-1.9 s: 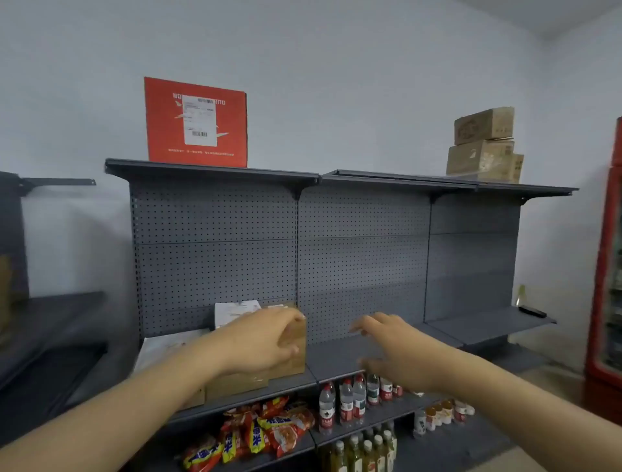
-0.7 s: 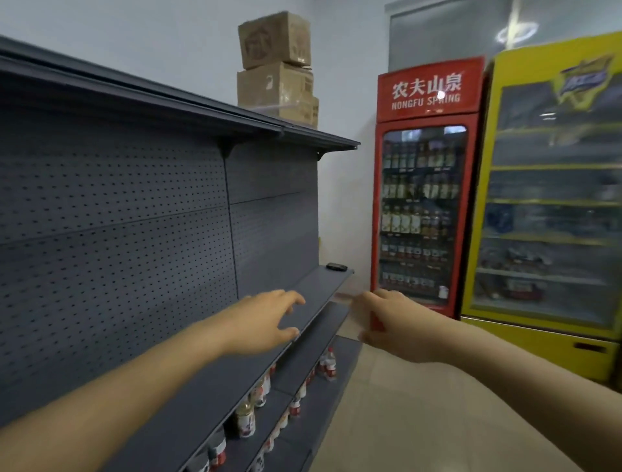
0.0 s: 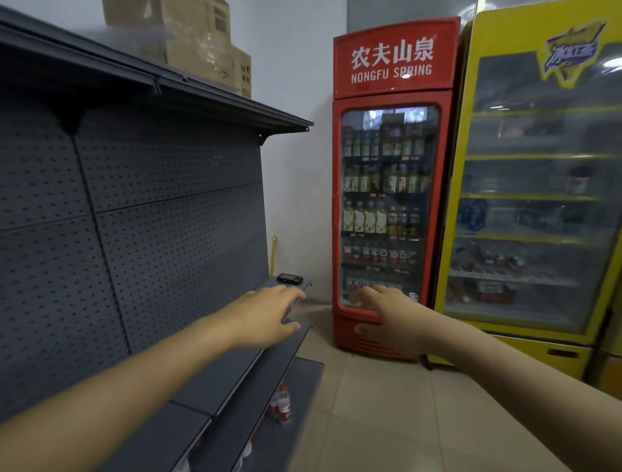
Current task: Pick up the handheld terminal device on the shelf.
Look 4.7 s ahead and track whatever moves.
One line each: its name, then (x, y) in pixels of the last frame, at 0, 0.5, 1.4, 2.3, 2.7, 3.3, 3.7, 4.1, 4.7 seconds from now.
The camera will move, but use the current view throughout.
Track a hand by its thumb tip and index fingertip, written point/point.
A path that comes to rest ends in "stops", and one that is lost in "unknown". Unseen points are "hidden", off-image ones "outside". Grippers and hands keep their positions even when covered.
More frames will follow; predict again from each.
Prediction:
left hand: (306, 319)/(312, 290) (305, 255)/(308, 240) (330, 228)/(329, 220) (305, 223)/(301, 219) (294, 234)/(287, 230) (281, 261)/(271, 262) (280, 273)/(272, 275) (284, 278)/(275, 282) (282, 279)/(272, 282)
right hand: (356, 323)/(349, 294) (340, 259)/(336, 244) (349, 226)/(346, 219) (315, 225)/(311, 222) (301, 236)/(295, 234) (288, 260)/(284, 261) (289, 272)/(291, 272) (289, 280)/(291, 276) (288, 279)/(289, 276)

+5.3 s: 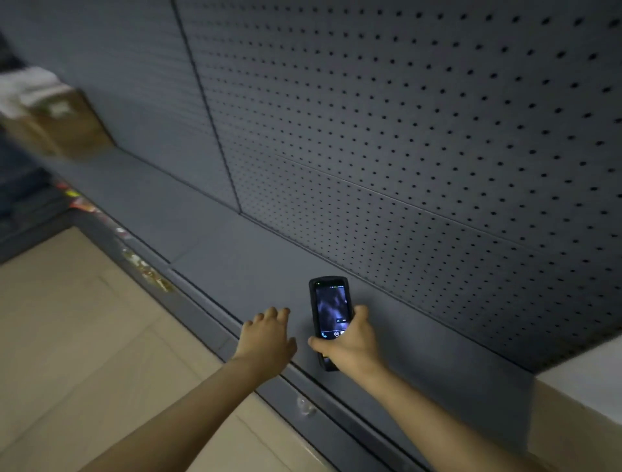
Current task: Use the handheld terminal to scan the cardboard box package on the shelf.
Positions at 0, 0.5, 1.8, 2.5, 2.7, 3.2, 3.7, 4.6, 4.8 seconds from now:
black handheld terminal: (332, 320) (150, 306) outside outside outside outside outside (7, 101) (14, 105)
left hand: (297, 334)/(288, 306) (94, 326)/(81, 303) outside outside outside outside outside outside outside/(6, 87)
right hand: (308, 343)/(341, 319) (108, 338)/(143, 292) outside outside outside outside outside outside/(9, 86) outside/(6, 92)

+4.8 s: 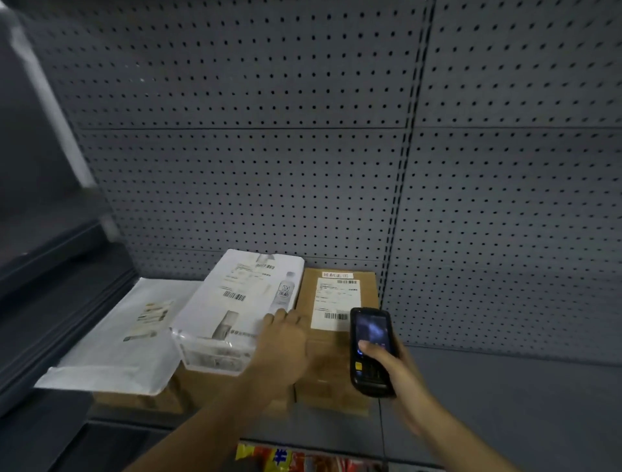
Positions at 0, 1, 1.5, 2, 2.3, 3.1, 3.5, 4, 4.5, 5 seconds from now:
black handheld terminal: (373, 351) (395, 359) (406, 374) (412, 384) (407, 399) outside outside outside outside outside
small cardboard box labeled 济宁: (335, 314) (335, 314) (350, 324) (348, 327) (348, 332) (356, 341) (357, 340) (358, 341) (358, 341) (408, 342)
left hand: (306, 337)/(305, 317) (332, 356)/(332, 326) (354, 371)/(332, 316) (359, 388)/(318, 330) (359, 409)/(308, 340) (306, 366)/(324, 359) (320, 377)/(327, 363) (309, 371)/(323, 361) (322, 373)/(325, 359) (366, 370)/(385, 377)
right hand: (354, 350)/(359, 332) (381, 354)/(376, 351) (387, 374)/(394, 345) (397, 401)/(399, 348) (386, 436)/(394, 359) outside/(353, 454) outside/(349, 458) outside/(350, 457) outside/(356, 457) outside/(408, 443)

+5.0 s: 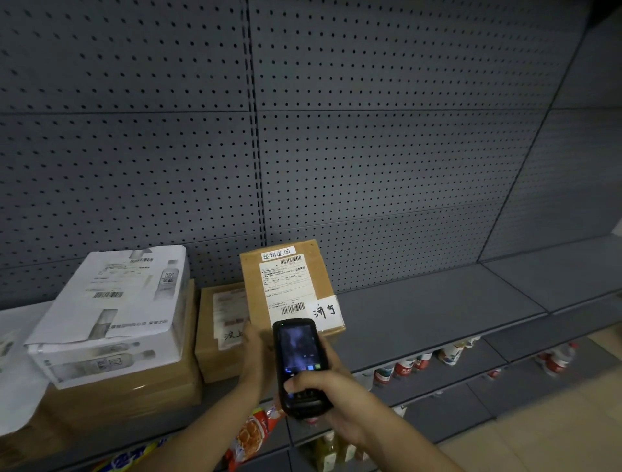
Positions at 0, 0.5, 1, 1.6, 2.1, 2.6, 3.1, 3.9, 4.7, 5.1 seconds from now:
black handheld terminal: (302, 368) (378, 315) (384, 302) (349, 295) (282, 326) (269, 352) (261, 374) (252, 393) stops
small cardboard box labeled 济宁: (291, 292) (334, 294) (344, 291) (345, 304) stops
small cardboard box labeled 汶上: (224, 329) (224, 329) (224, 329) (224, 329) (224, 329) (245, 337) stops
left hand: (256, 319)/(275, 323) (306, 317)/(310, 321) (354, 316)/(326, 313) (333, 306)/(314, 297) (223, 353)/(210, 317) (227, 375)/(231, 345) (253, 371)/(223, 342) (200, 345)/(207, 365) (205, 352)/(211, 365) (198, 347)/(205, 361)
right hand: (287, 400)/(284, 344) (367, 333)/(360, 312) (379, 316)/(366, 294) (343, 313)/(331, 306) (269, 347)/(267, 318) (254, 375)/(256, 345) (247, 398)/(248, 368) (237, 423)/(236, 381) (234, 422)/(236, 377) (239, 421)/(242, 377)

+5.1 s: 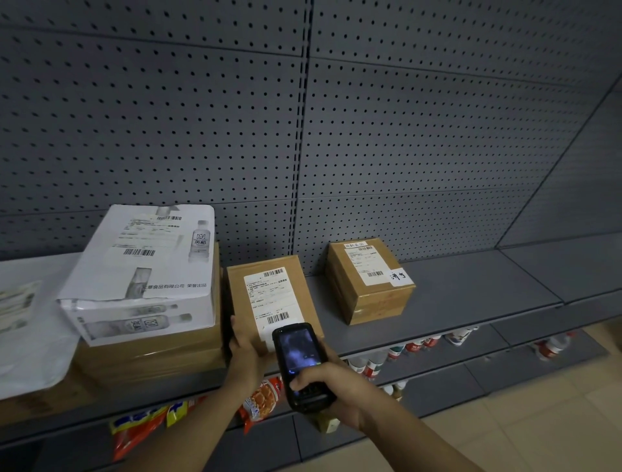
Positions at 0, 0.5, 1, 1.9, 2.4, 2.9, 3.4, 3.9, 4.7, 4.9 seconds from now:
black handheld terminal: (303, 368) (301, 368) (303, 374) (312, 378) (332, 347) (404, 276) (435, 243) (426, 247) (302, 248) (238, 267)
small cardboard box labeled 汶上: (274, 306) (274, 307) (275, 307) (274, 308) (282, 295) (333, 242) (367, 235) (372, 246) (381, 247) (381, 247)
white box with bottle picture: (143, 272) (143, 272) (143, 272) (143, 272) (143, 272) (143, 272) (143, 272) (143, 272) (143, 272) (164, 270)
left hand: (237, 315)/(235, 327) (277, 343)/(231, 319) (268, 358)/(237, 330) (278, 352)/(231, 315) (292, 340)/(242, 302) (343, 278)/(297, 241) (384, 245)/(339, 218) (398, 255)/(350, 233) (227, 249)/(213, 225) (168, 289)/(133, 245)
right hand: (292, 394)/(286, 348) (291, 395)/(287, 345) (292, 402)/(286, 356) (303, 411)/(293, 361) (322, 370)/(312, 328) (392, 288)/(385, 265) (426, 252)/(420, 227) (419, 259)/(413, 232) (291, 271)/(294, 223) (219, 293)/(230, 240)

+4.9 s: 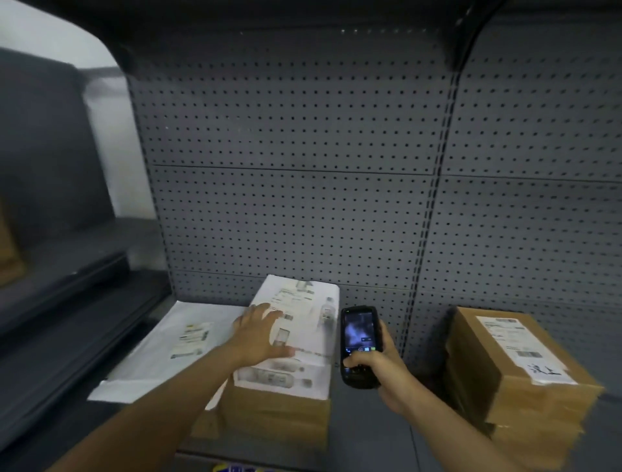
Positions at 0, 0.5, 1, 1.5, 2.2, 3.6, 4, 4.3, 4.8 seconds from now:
black handheld terminal: (361, 346) (297, 353) (272, 363) (256, 383) (253, 395) (436, 415) (454, 437) (459, 434) (449, 427)
white box with bottle picture: (290, 334) (298, 335) (308, 304) (302, 303) (295, 304) (398, 363) (405, 399) (418, 402) (420, 402)
left hand: (302, 352)/(281, 309) (266, 370)/(252, 309) (253, 376)/(242, 308) (247, 379)/(233, 320) (244, 381)/(224, 321) (396, 412)/(361, 348) (409, 436)/(376, 373) (421, 437)/(388, 377) (415, 433)/(386, 381)
right hand: (343, 367)/(355, 320) (270, 374)/(299, 325) (251, 384)/(263, 335) (232, 405)/(240, 360) (229, 422)/(243, 364) (418, 438)/(433, 380) (441, 457)/(441, 408) (448, 453)/(445, 410) (435, 445)/(438, 404)

